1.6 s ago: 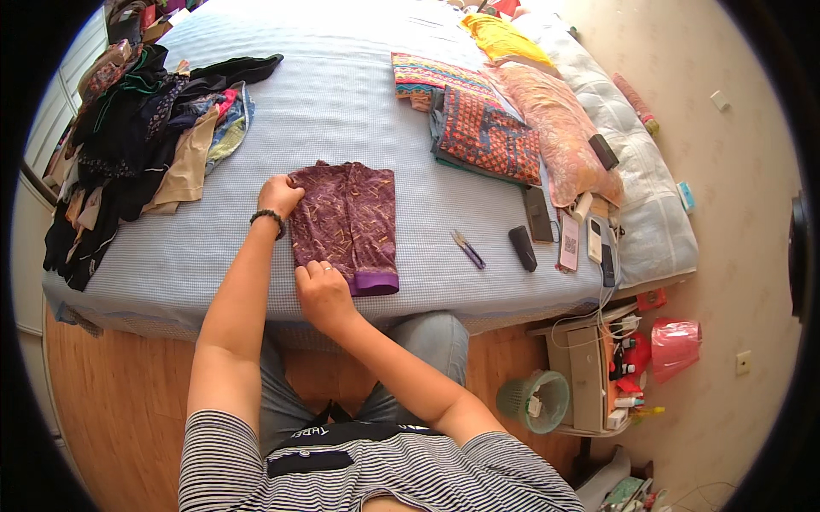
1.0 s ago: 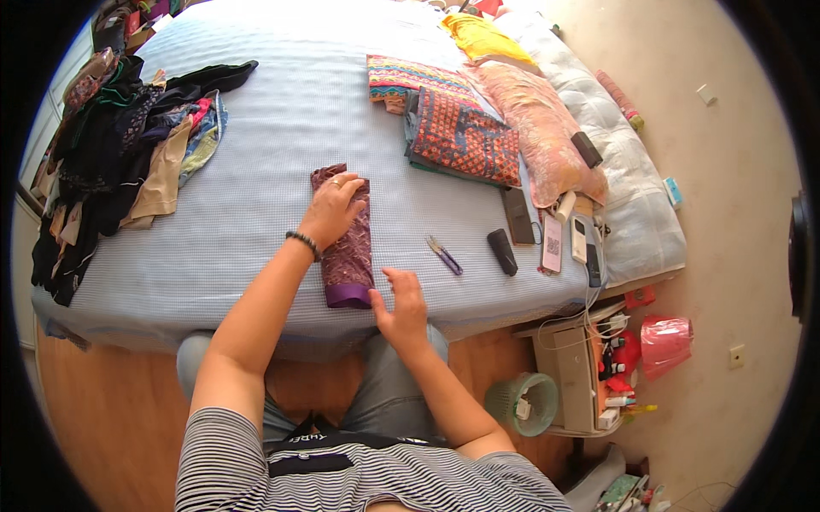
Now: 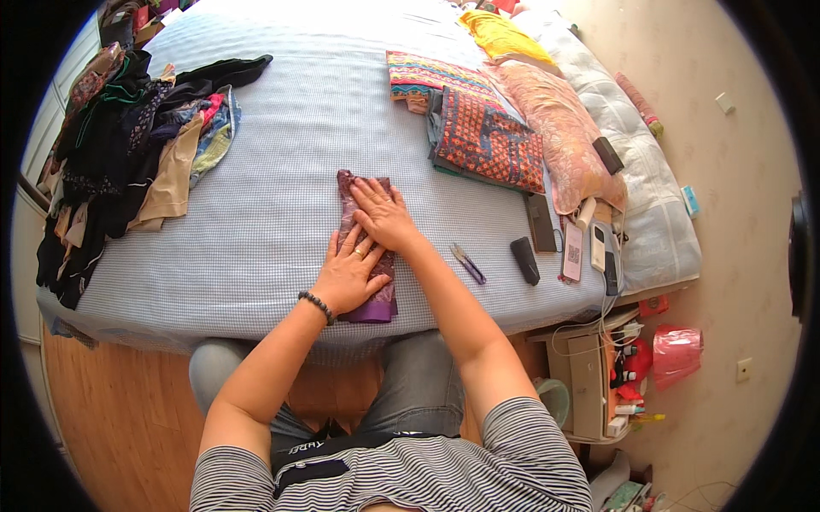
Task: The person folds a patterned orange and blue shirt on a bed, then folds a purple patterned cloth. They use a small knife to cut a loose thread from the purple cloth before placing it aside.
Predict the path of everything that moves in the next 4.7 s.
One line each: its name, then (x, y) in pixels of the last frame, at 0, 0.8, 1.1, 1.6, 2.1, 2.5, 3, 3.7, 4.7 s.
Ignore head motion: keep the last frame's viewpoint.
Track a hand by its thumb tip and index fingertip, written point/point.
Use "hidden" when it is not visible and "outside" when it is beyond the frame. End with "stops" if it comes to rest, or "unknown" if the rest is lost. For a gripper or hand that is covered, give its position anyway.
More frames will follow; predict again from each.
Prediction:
purple patterned cloth: (368, 247) (343, 245) (323, 258) (311, 255) (298, 260) (296, 261) (304, 260) stops
small purple-handled thread snips: (468, 264) (468, 264) (468, 264) (468, 264) (468, 264) (468, 264) (474, 262) (278, 249) (261, 267)
left hand: (387, 279)/(383, 242) (285, 289)/(299, 285) (265, 267)/(272, 255) (326, 291)/(316, 262) (257, 280)/(255, 270) (253, 254)/(248, 244) (240, 247)/(243, 250) (262, 259)/(258, 254) (248, 252)/(245, 255)
right hand: (357, 208)/(358, 183) (372, 211)/(376, 195) (373, 242)/(376, 226) (358, 240)/(363, 218) (332, 249)/(330, 235) (329, 260)/(330, 238) (473, 260)/(480, 258) (276, 256)/(279, 253) (264, 270)/(265, 255)

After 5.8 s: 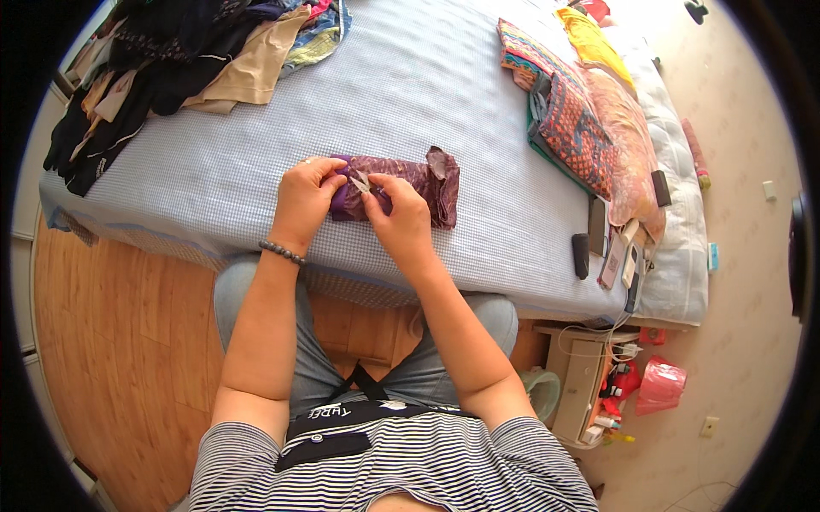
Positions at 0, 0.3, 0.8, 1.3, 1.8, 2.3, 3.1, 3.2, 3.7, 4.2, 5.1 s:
small purple-handled thread snips: (370, 191) (367, 192) (362, 185) (416, 205) (518, 250) (564, 302) (497, 239) (475, 210) (460, 170) (481, 176) (483, 179)
left hand: (339, 174)/(339, 166) (339, 173)/(335, 174) (337, 171)/(334, 171) (318, 154)/(320, 156) (391, 182)/(394, 184) (525, 226)/(535, 220) (352, 158)/(334, 138) (334, 163)/(314, 144) (434, 159)/(436, 150) (438, 173)/(438, 172) (440, 175)/(439, 165)
right hand: (367, 195)/(374, 177) (364, 197)/(369, 177) (355, 190)/(355, 166) (406, 207)/(416, 189) (498, 243)/(505, 233) (551, 292)/(558, 283) (468, 224)/(476, 219) (442, 203)/(457, 195) (442, 168)/(450, 168) (449, 174)/(450, 173) (458, 173)/(451, 174)

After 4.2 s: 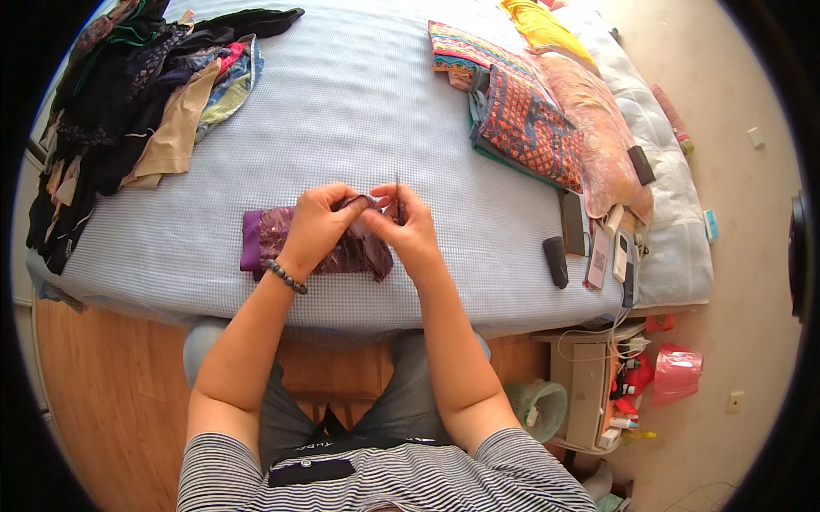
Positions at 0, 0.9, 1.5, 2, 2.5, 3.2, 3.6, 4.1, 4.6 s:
small purple-handled thread snips: (397, 204) (397, 207) (398, 207) (398, 212) (375, 222) (430, 212) (509, 248) (432, 201) (436, 202)
left hand: (362, 207)/(363, 205) (357, 212)/(353, 200) (354, 208)/(352, 211) (348, 194)/(348, 203) (353, 196)/(354, 205) (367, 207)/(373, 211) (352, 201)/(349, 186) (371, 228)/(370, 200) (353, 221)/(356, 230)
right hand: (372, 207)/(375, 205) (380, 204)/(374, 206) (380, 207)/(374, 209) (385, 214)/(390, 190) (370, 225)/(373, 202) (409, 207)/(408, 215) (495, 241)/(500, 249) (404, 197)/(424, 190) (407, 200)/(412, 197)

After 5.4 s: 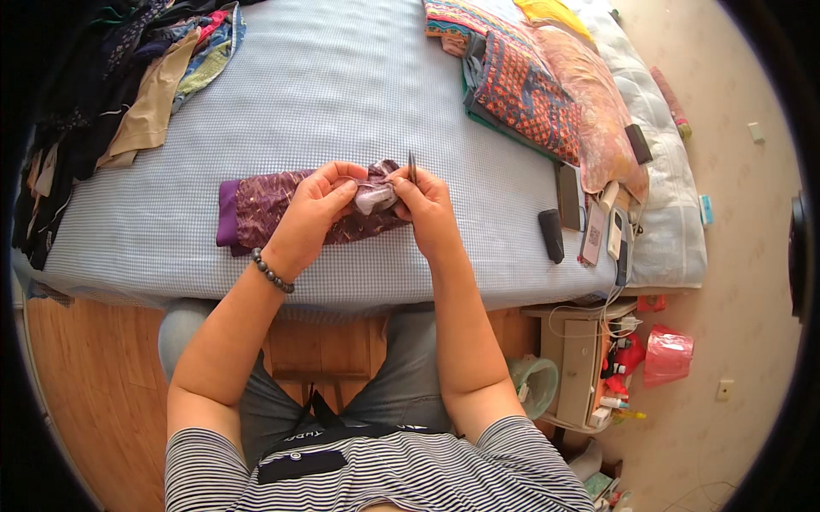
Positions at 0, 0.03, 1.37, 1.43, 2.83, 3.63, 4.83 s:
small purple-handled thread snips: (414, 177) (415, 176) (403, 185) (404, 186) (437, 183) (545, 191) (425, 176)
left hand: (354, 182)/(365, 176) (355, 182)/(366, 175) (362, 189)/(359, 196) (362, 188)/(361, 198) (360, 177)/(364, 188) (496, 233)/(494, 228) (338, 209)/(341, 188)
right hand: (395, 180)/(392, 188) (395, 179)/(393, 186) (379, 185)/(379, 193) (380, 187)/(383, 189) (415, 183)/(425, 166) (526, 170)/(523, 167) (399, 176)/(399, 177)

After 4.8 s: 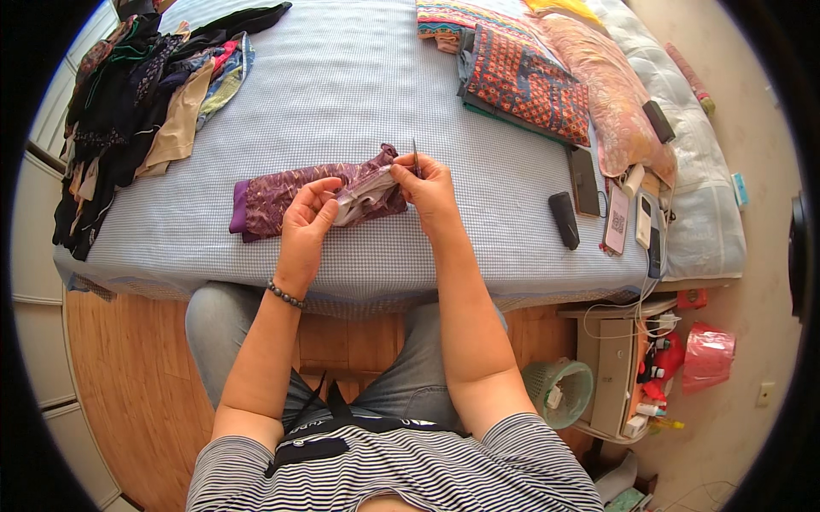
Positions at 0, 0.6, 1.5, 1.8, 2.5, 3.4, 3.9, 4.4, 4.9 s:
small purple-handled thread snips: (416, 165) (390, 177) (384, 172) (387, 170) (376, 183) (385, 170) (397, 164) (396, 166) (385, 171)
left hand: (333, 199)/(336, 181) (333, 181)/(329, 178) (320, 172)/(322, 175) (316, 174)/(316, 175) (327, 177)/(325, 184) (340, 185)/(325, 167) (305, 182)/(312, 183) (308, 190)/(315, 182) (304, 182)/(313, 176)
right hand: (391, 168)/(393, 168) (363, 186)/(367, 178) (365, 183)/(369, 181) (367, 181)/(370, 179) (351, 190)/(353, 190) (365, 170)/(363, 179) (377, 164)/(371, 172) (368, 168)/(371, 164) (360, 181)/(366, 174)

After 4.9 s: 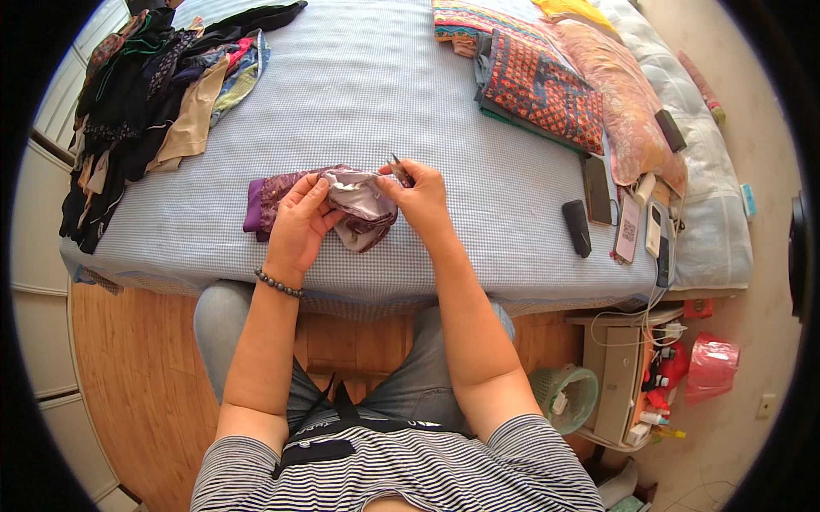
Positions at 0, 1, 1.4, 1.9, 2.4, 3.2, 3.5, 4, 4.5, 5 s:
small purple-handled thread snips: (402, 174) (422, 188) (393, 189) (375, 187) (373, 194) (366, 202) (365, 201) (553, 162) (628, 207) (514, 162)
left hand: (321, 183)/(330, 177) (311, 186)/(324, 181) (327, 193)/(333, 190) (336, 199)/(340, 196) (338, 198)/(339, 195) (340, 191)/(340, 192) (344, 190)/(342, 193) (408, 193)/(403, 194) (535, 203)/(523, 205) (452, 232)/(452, 213)
right hand: (376, 183)/(383, 176) (405, 173)/(404, 177) (364, 192)/(369, 186) (351, 199)/(360, 191) (351, 201)/(363, 196) (366, 211)/(374, 194) (360, 205)/(363, 187) (532, 146)/(538, 140) (628, 178)/(630, 175) (492, 146)/(489, 145)

